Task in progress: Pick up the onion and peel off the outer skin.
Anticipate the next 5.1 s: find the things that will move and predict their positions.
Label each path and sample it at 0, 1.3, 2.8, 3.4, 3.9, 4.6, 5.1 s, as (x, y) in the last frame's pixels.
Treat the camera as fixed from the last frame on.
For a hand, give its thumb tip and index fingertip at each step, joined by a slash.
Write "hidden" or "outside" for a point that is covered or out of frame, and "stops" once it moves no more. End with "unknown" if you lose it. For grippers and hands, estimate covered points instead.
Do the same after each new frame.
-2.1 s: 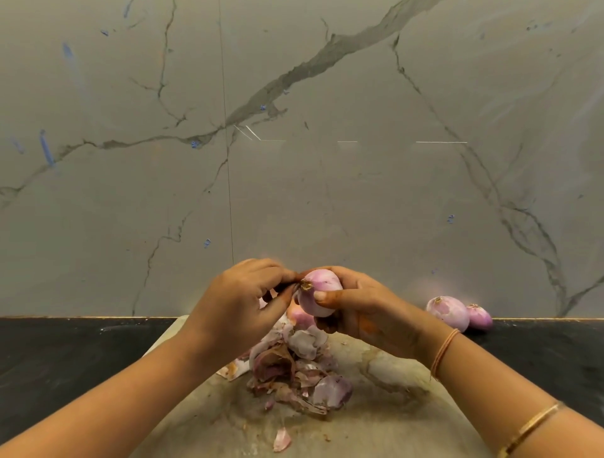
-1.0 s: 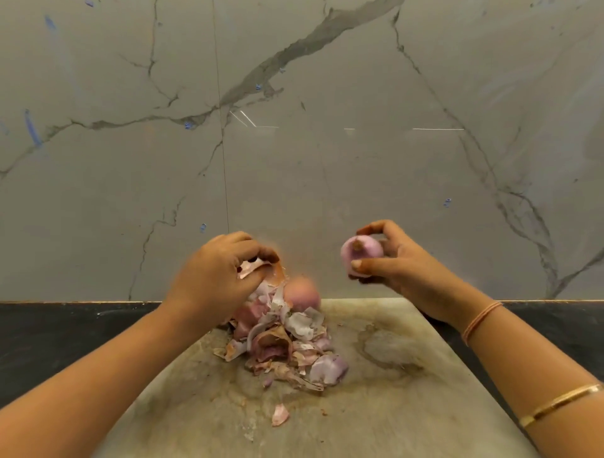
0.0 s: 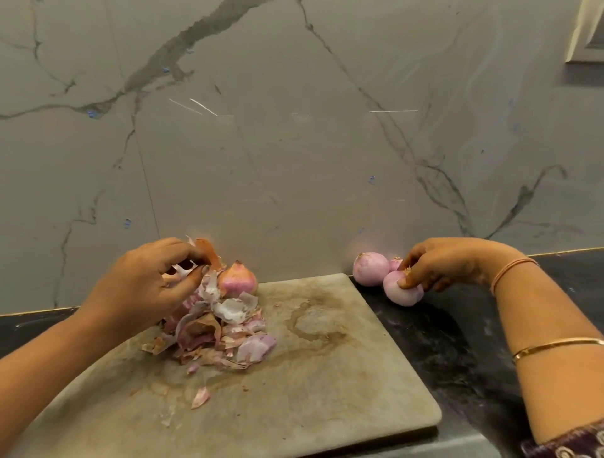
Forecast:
onion with orange-pink skin: (237, 280) (227, 275) (220, 265) (242, 244) (237, 248) (235, 251) (237, 254)
left hand: (204, 270)/(212, 263) (188, 281)/(196, 265) (208, 260)/(210, 257) (221, 233)/(226, 233) (214, 236)/(220, 238) (222, 237)/(224, 235) (217, 236)/(220, 232)
right hand: (398, 284)/(396, 275) (209, 284)/(228, 274) (189, 284)/(207, 238) (209, 257)/(236, 208) (228, 257)/(235, 225) (236, 258)/(237, 229) (238, 263)/(236, 231)

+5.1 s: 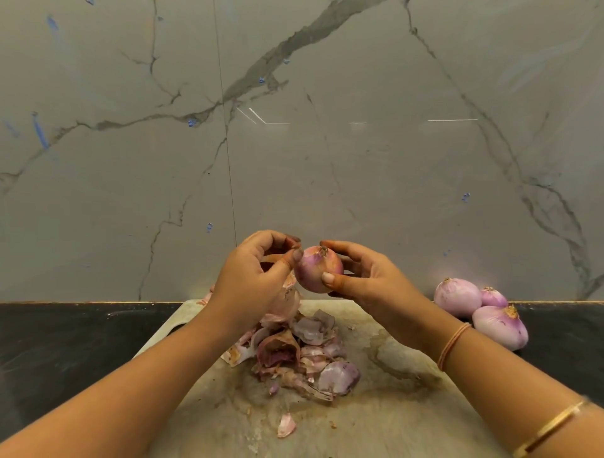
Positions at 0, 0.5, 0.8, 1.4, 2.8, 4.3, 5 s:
onion with orange-pink skin: (319, 269) (320, 266) (319, 265) (318, 264) (322, 266) (328, 266) (331, 272)
left hand: (299, 249)/(303, 245) (290, 254)/(305, 236) (314, 262)/(315, 231) (321, 258)/(308, 248) (319, 255)/(314, 248) (309, 279)/(328, 249) (319, 287)/(330, 264)
right hand: (317, 279)/(315, 244) (320, 278)/(320, 246) (325, 271)/(323, 232) (302, 284)/(309, 229) (302, 282)/(310, 230) (337, 244)/(316, 247) (334, 246)/(309, 259)

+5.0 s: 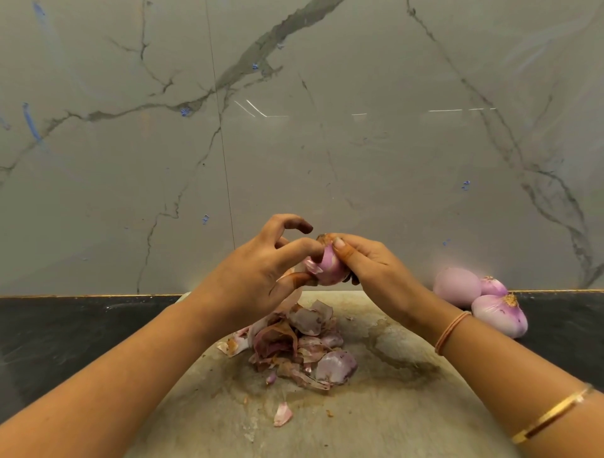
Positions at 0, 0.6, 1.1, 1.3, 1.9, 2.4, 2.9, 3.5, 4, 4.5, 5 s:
onion with orange-pink skin: (327, 262) (327, 258) (339, 240) (328, 251) (326, 254) (326, 259) (327, 260) (346, 234) (330, 240) (322, 258) (317, 256)
left hand: (316, 277)/(326, 254) (303, 264)/(315, 254) (290, 262)/(313, 248) (308, 269)/(321, 237) (305, 270)/(326, 237) (307, 274)/(322, 242) (309, 267)/(315, 246) (306, 272)/(309, 268) (296, 247)/(296, 244) (307, 254)/(312, 241) (300, 244)/(306, 238)
right hand: (331, 236)/(305, 249) (323, 242)/(312, 237) (345, 226)/(333, 228) (333, 236)/(318, 236) (332, 239)/(314, 242) (324, 252)/(309, 242) (323, 249)/(315, 238) (355, 215)/(346, 215) (340, 239)/(322, 216) (303, 274)/(302, 230) (298, 274)/(298, 229)

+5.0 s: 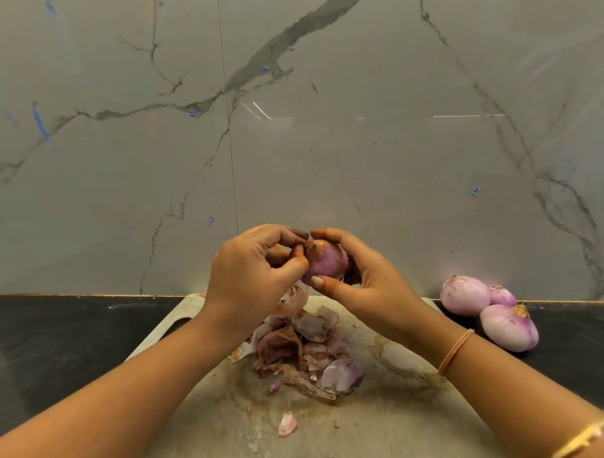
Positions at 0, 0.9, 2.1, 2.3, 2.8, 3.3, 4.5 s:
onion with orange-pink skin: (325, 261) (328, 254) (343, 248) (352, 240) (338, 249) (351, 239) (332, 254)
left hand: (308, 248)/(314, 243) (319, 257)/(316, 242) (308, 256)/(313, 251) (304, 269)/(305, 260) (316, 258)/(324, 233) (298, 252)/(298, 250) (313, 252)/(317, 244)
right hand: (305, 278)/(306, 233) (322, 264)/(322, 227) (352, 234)/(326, 251) (365, 223)/(334, 238) (351, 225)/(315, 250) (365, 229)/(338, 237) (310, 273)/(322, 218)

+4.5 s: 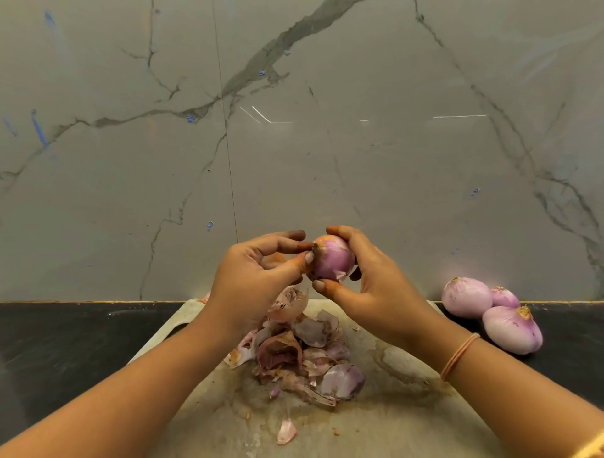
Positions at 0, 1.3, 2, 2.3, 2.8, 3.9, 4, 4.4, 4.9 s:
onion with orange-pink skin: (331, 258) (321, 264) (333, 253) (325, 263) (339, 268) (340, 272) (337, 268) (355, 246) (334, 256)
left hand: (312, 257)/(316, 248) (278, 243)/(283, 246) (277, 233)/(280, 255) (305, 244)/(299, 254) (304, 247)/(297, 257) (330, 288)/(328, 268) (328, 281)/(324, 266) (311, 269)/(301, 266) (307, 286)/(299, 243)
right hand: (309, 277)/(320, 222) (315, 290)/(313, 237) (339, 271)/(322, 233) (325, 280)/(320, 233) (325, 262)/(321, 237) (342, 236)/(314, 265) (343, 239)/(311, 263) (363, 230)/(332, 246) (334, 267)/(333, 232)

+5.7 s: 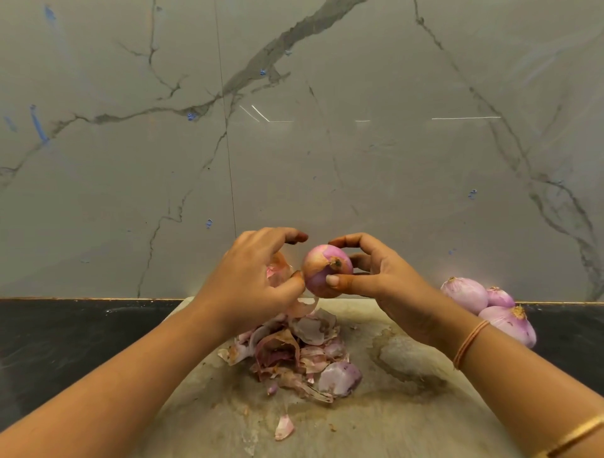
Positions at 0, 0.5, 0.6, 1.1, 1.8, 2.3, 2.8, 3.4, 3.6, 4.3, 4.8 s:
onion with orange-pink skin: (327, 270) (327, 271) (327, 271) (322, 269) (331, 266) (333, 266) (333, 264) (347, 240) (337, 257) (328, 270) (346, 243)
left hand: (305, 273)/(313, 234) (316, 267)/(312, 265) (314, 266)/(311, 264) (288, 240)/(285, 246) (322, 280)/(327, 253) (321, 281)/(331, 254) (322, 279)/(324, 256) (301, 278)/(304, 268) (319, 277)/(324, 239) (313, 269)/(323, 252) (307, 282)/(312, 279)
right hand: (321, 281)/(324, 245) (318, 283)/(319, 250) (316, 281)/(319, 250) (318, 278)/(318, 245) (338, 256)/(321, 249) (334, 249)/(326, 245) (335, 247)/(327, 241) (349, 244)/(336, 235) (341, 259)/(322, 247) (334, 271)/(313, 253) (356, 235)/(339, 245)

